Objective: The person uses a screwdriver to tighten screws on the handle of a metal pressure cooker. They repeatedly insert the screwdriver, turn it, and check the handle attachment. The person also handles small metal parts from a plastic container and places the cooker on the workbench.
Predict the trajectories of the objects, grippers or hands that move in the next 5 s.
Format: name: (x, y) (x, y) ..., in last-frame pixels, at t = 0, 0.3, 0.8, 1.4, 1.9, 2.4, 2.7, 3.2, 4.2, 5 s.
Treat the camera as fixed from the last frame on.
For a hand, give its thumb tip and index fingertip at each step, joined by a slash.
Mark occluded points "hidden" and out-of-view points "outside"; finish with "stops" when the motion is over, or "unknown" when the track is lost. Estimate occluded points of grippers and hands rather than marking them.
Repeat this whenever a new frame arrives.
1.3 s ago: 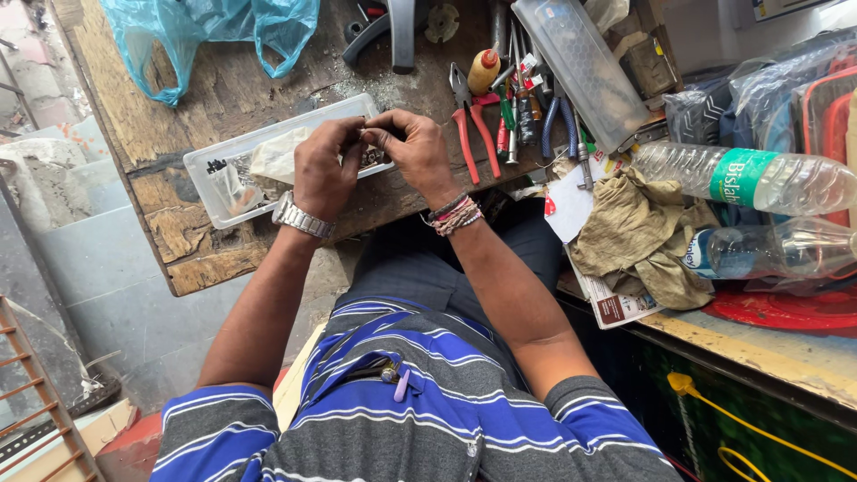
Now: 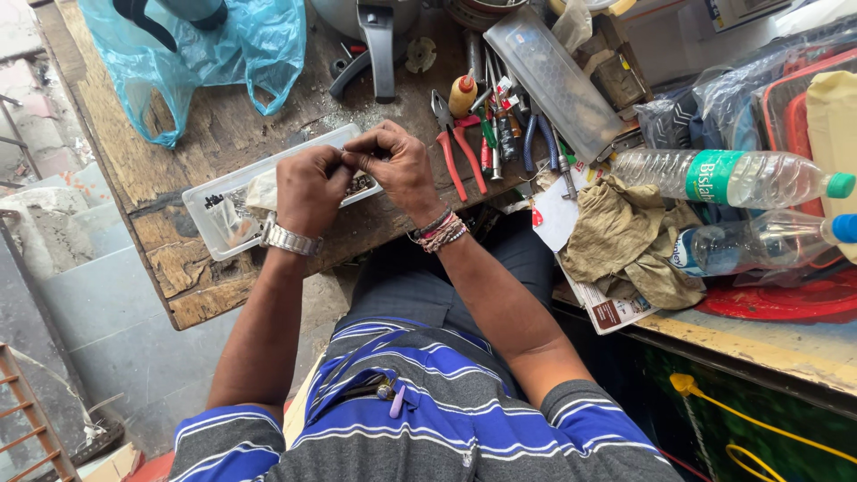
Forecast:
translucent plastic container lid: (554, 83) (554, 83) (554, 83) (554, 83) (554, 83) (554, 83) (554, 83) (554, 83) (546, 78) (642, 55)
small crumpled whitish plastic pouch: (265, 191) (265, 191) (265, 191) (265, 191) (265, 191) (265, 191) (265, 191) (311, 188) (297, 179) (300, 188)
small metal part: (344, 153) (351, 145) (351, 136) (343, 141) (344, 146) (352, 147) hidden hidden hidden hidden
left hand: (351, 160)/(350, 158) (358, 153)/(361, 156) (357, 149)/(358, 148) (351, 147)/(341, 154) (348, 149)/(341, 159) (360, 148)/(349, 156) (351, 133)/(344, 139) (318, 176)/(298, 149) (358, 220)/(335, 186) (248, 166)/(270, 162)
right hand: (349, 158)/(348, 147) (357, 147)/(353, 134) (359, 143)/(358, 131) (350, 146)/(354, 139) (345, 147)/(354, 140) (353, 142)/(356, 125) (416, 123)/(401, 100) (434, 197)/(434, 185) (546, 132)/(575, 54) (617, 85)/(622, 42)

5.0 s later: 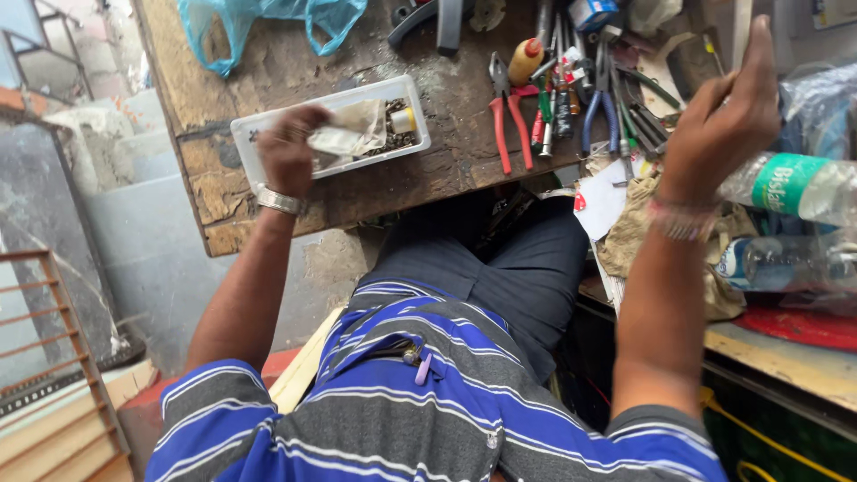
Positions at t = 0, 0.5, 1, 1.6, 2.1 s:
clear plastic parts container: (331, 134) (321, 137) (327, 134) (291, 160) (240, 110)
translucent plastic container lid: (741, 33) (320, 132) (326, 128) (292, 154) (239, 106)
left hand: (300, 102)/(321, 102) (292, 131)/(250, 100) (361, 126)/(333, 70) (334, 203)/(273, 135) (291, 100)/(208, 63)
right hand: (703, 66)/(720, 17) (366, 167)/(345, 139) (350, 131)/(367, 57) (458, 223)/(469, 190) (463, 234)/(466, 208)

